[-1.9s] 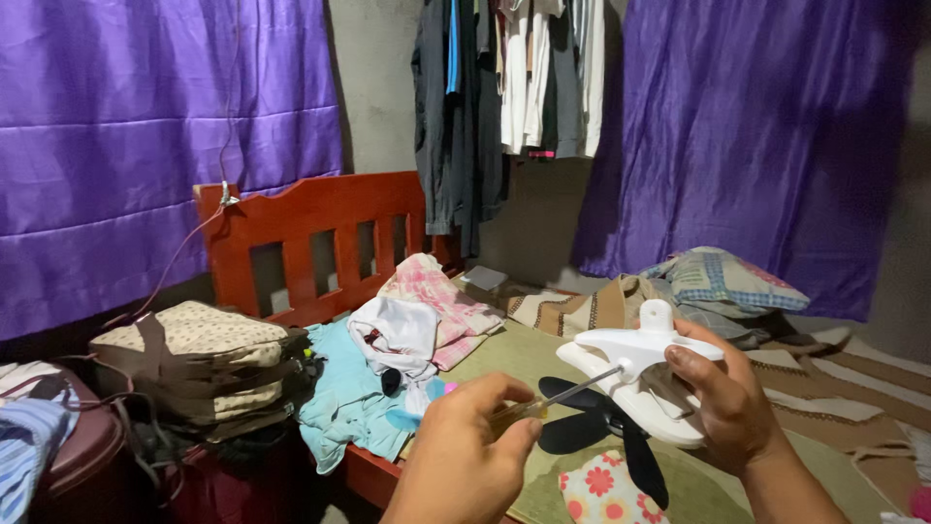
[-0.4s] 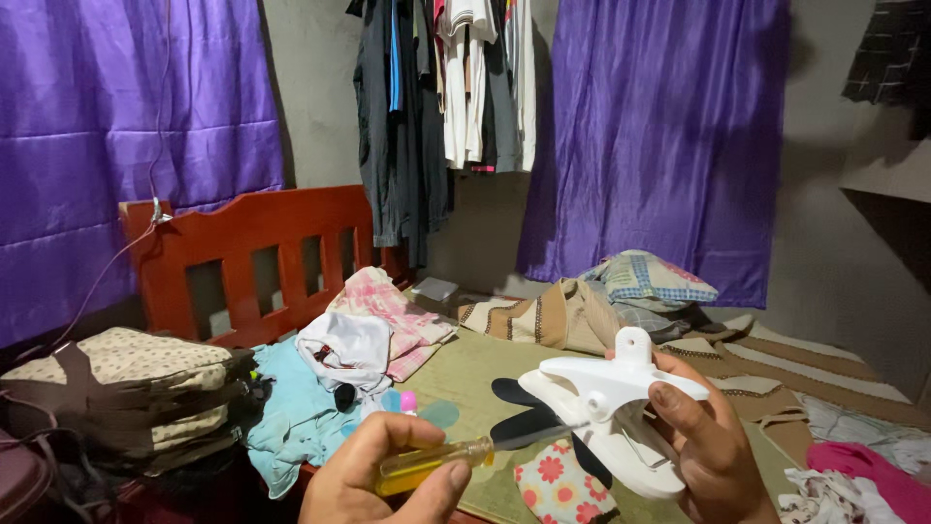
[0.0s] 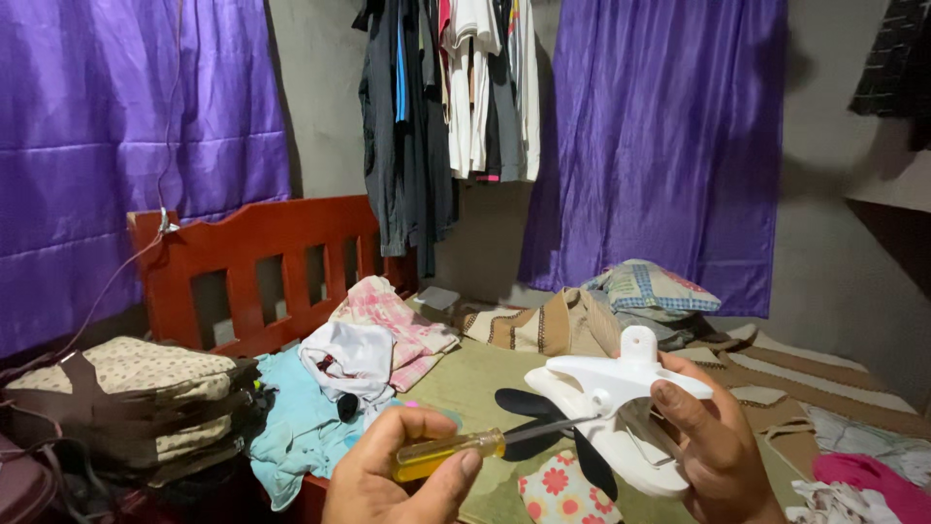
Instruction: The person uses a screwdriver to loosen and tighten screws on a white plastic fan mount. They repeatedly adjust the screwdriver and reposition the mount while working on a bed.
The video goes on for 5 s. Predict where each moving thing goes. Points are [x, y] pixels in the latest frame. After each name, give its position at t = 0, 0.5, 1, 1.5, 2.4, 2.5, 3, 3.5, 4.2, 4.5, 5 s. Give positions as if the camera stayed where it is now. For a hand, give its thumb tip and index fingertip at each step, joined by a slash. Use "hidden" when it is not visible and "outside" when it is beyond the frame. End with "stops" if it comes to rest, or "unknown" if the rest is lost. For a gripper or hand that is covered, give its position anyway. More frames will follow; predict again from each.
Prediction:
yellow-handled screwdriver: [487, 444] [488, 415] [487, 422] [486, 423] [461, 416] [451, 413] [462, 411] [456, 411] [459, 413] [466, 412] [463, 393]
white plastic fan clip mount: [621, 405] [628, 388] [630, 395] [641, 404] [614, 404] [610, 400] [610, 404] [607, 400] stops
left hand: [475, 450]/[451, 425] [474, 422]/[450, 399] [469, 423]/[446, 407] [460, 419]/[440, 414] [436, 403]/[424, 402] [421, 400]/[417, 408] [437, 405]/[427, 397] [431, 398]/[420, 407] [434, 404]/[422, 406] [438, 421]/[432, 401] [423, 369]/[425, 395]
right hand: [664, 381]/[631, 362] [675, 368]/[647, 347] [678, 375]/[645, 349] [691, 380]/[657, 352] [628, 367]/[627, 364] [622, 366]/[620, 363] [646, 334]/[606, 370] [648, 332]/[597, 361] [659, 345]/[609, 369] [646, 347]/[613, 370] [622, 350]/[618, 343]

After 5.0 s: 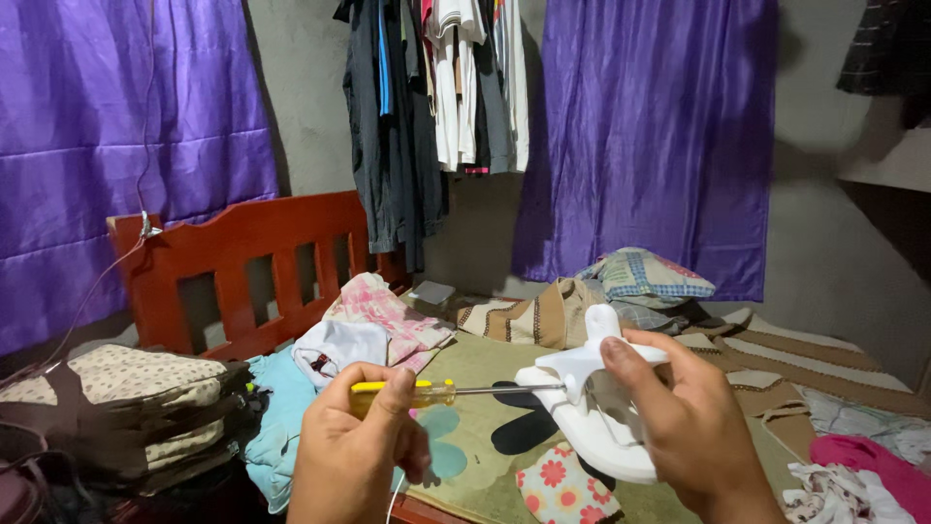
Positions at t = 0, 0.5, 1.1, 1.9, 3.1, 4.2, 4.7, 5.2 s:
white plastic fan clip mount: [596, 387] [590, 384] [579, 374] [591, 386] [587, 398] [601, 388] stops
left hand: [406, 368]/[410, 394] [381, 370]/[412, 394] [381, 365]/[399, 393] [392, 357]/[403, 381] [389, 357]/[414, 376] [399, 356]/[417, 371] [408, 349]/[408, 368] [394, 361]/[405, 357]
right hand: [609, 341]/[607, 333] [585, 341]/[598, 342] [567, 335]/[584, 335] [602, 340]/[602, 350] [609, 335]/[588, 369] [636, 330]/[603, 348] [629, 332]/[598, 346] [644, 346]/[609, 349]

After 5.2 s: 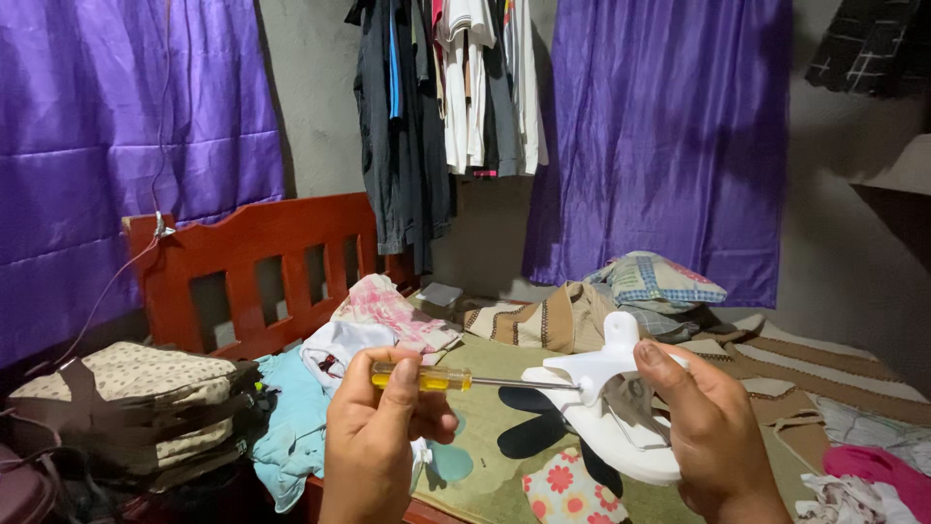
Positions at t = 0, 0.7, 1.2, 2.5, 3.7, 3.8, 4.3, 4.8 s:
yellow-handled screwdriver: [467, 380] [468, 382] [468, 385] [458, 385] [483, 400] [493, 404] [497, 393] [501, 395]
white plastic fan clip mount: [614, 393] [611, 400] [611, 399] [608, 397] [590, 404] [584, 404] [583, 394] [584, 394]
left hand: [405, 363]/[416, 359] [421, 343]/[425, 372] [414, 351]/[423, 381] [401, 355]/[414, 376] [518, 411]/[520, 393] [533, 410]/[530, 397] [536, 396]/[531, 393] [539, 398]/[534, 391]
right hand: [655, 351]/[619, 355] [646, 357]/[617, 357] [649, 356]/[618, 355] [648, 355]/[615, 356] [614, 354]/[597, 357] [590, 357]/[587, 353] [595, 342]/[579, 359] [603, 340]/[587, 360]

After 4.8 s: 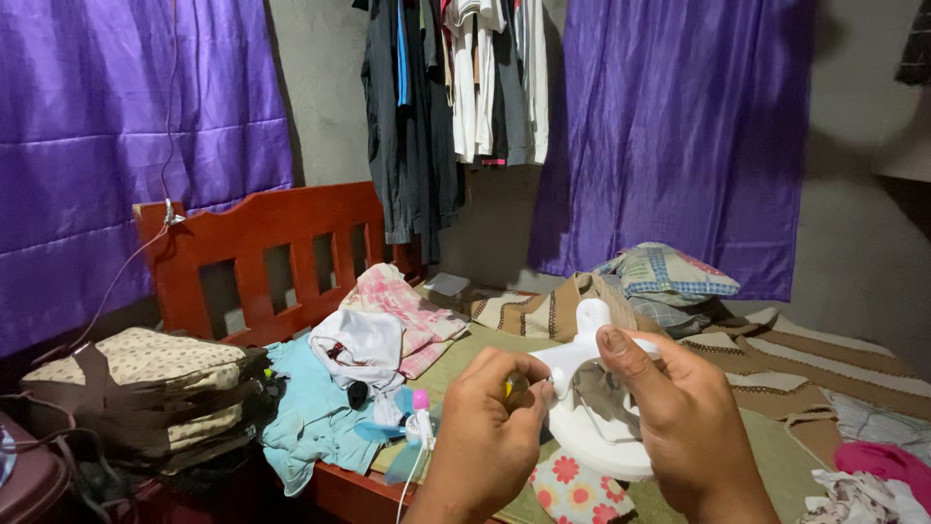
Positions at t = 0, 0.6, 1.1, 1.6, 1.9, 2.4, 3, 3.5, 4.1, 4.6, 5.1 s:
yellow-handled screwdriver: [509, 387] [502, 386] [499, 385] [427, 392] [448, 356] [457, 363] [453, 368] [450, 370] [477, 376] [478, 348] [479, 357]
white plastic fan clip mount: [594, 387] [578, 396] [586, 397] [613, 400] [618, 395] [617, 395] [614, 396] [612, 396] [624, 394] stops
left hand: [548, 391]/[542, 384] [534, 394]/[529, 397] [536, 379]/[539, 386] [389, 295]/[416, 343] [363, 301]/[400, 329] [369, 310]/[404, 340] [369, 320]/[398, 344] [359, 320]/[395, 345] [433, 376]/[448, 367] [426, 319]/[437, 323] [441, 329]/[440, 346]
right hand: [614, 332]/[596, 353] [569, 362]/[584, 341] [591, 363]/[598, 346] [647, 357]/[625, 351] [650, 347]/[631, 350] [652, 343]/[635, 347] [665, 349]/[628, 347] [666, 343]/[630, 350] [672, 345]/[637, 345] stops

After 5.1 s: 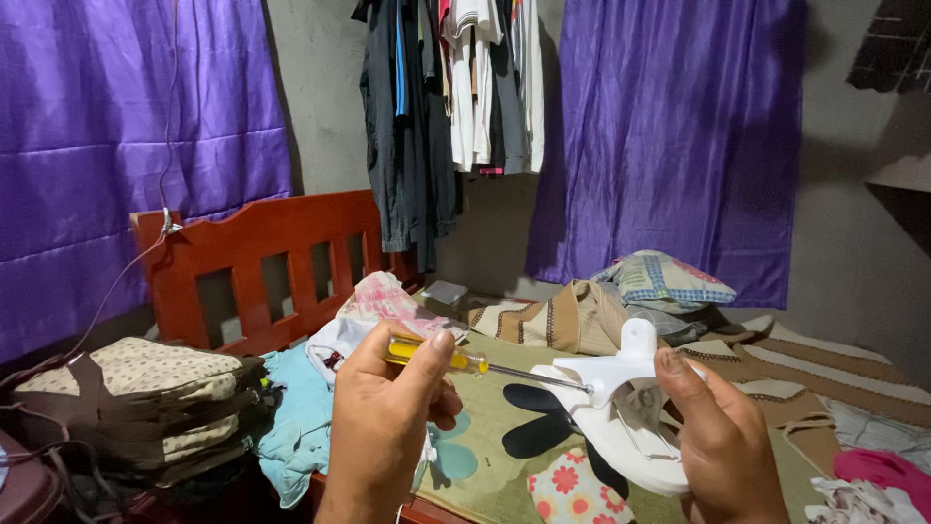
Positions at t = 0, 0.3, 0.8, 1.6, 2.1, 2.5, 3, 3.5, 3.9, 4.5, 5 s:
yellow-handled screwdriver: [480, 365] [481, 364] [473, 372] [470, 372] [470, 373] [462, 375] [411, 375] [532, 397] [535, 396] [525, 396] [505, 394]
white plastic fan clip mount: [626, 400] [625, 400] [620, 403] [628, 400] [621, 400] [618, 402] [602, 408] [602, 408] [600, 410] [596, 406] [589, 408]
left hand: [442, 337]/[441, 355] [441, 338]/[449, 332] [424, 331]/[434, 366] [430, 339]/[430, 347] [434, 339]/[439, 351] [416, 322]/[433, 371] [357, 314]/[392, 334] [548, 410]/[550, 401] [544, 406]/[542, 405] [543, 401]/[542, 402] [537, 389]/[541, 406]
right hand: [673, 355]/[639, 355] [670, 350]/[635, 357] [670, 354]/[636, 360] [684, 355]/[648, 353] [674, 358]/[636, 353] [666, 364]/[636, 356] [636, 360]/[619, 371] [623, 358]/[608, 364] [621, 357]/[607, 364] [607, 356]/[600, 362] [596, 361]/[596, 366]

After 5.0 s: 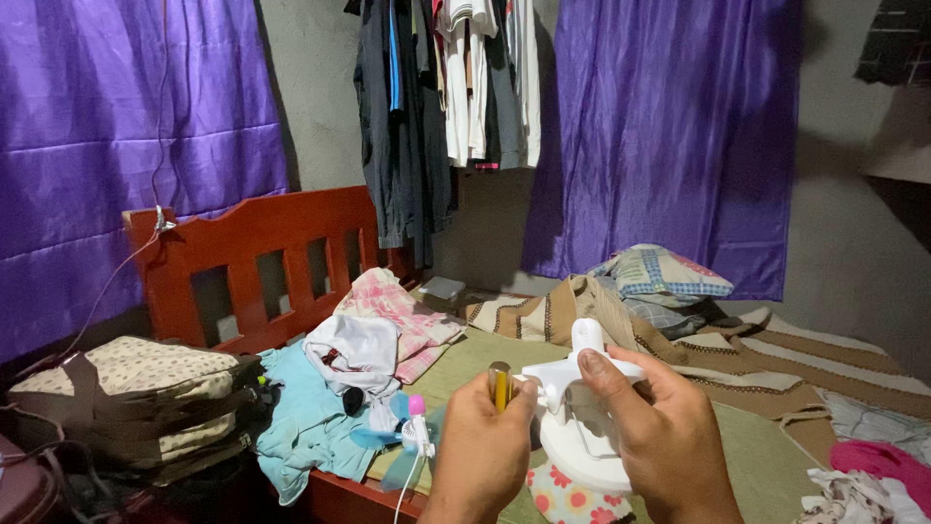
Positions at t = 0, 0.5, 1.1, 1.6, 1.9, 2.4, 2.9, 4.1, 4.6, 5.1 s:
yellow-handled screwdriver: [500, 390] [490, 395] [485, 396] [489, 395] [476, 397] [499, 300] [505, 235] [469, 301] [524, 335] [526, 387]
white plastic fan clip mount: [585, 403] [575, 405] [573, 402] [578, 397] [584, 399] [583, 318] [589, 267] [583, 312] [572, 329] [598, 344]
left hand: [533, 385]/[537, 402] [525, 389]/[529, 404] [521, 382]/[525, 392] [525, 379]/[528, 386] [509, 384]/[517, 392] [527, 290]/[530, 294] [531, 233]/[535, 243] [488, 304]/[484, 311] [551, 335]/[552, 328] [550, 344]/[567, 342]
right hand: [591, 356]/[592, 361] [554, 363]/[581, 357] [561, 356]/[586, 349] [579, 342]/[585, 351] [600, 346]/[590, 354] [595, 287]/[591, 284] [586, 241]/[605, 226] [576, 294]/[593, 269] [579, 315]/[593, 289] [660, 314]/[616, 301]

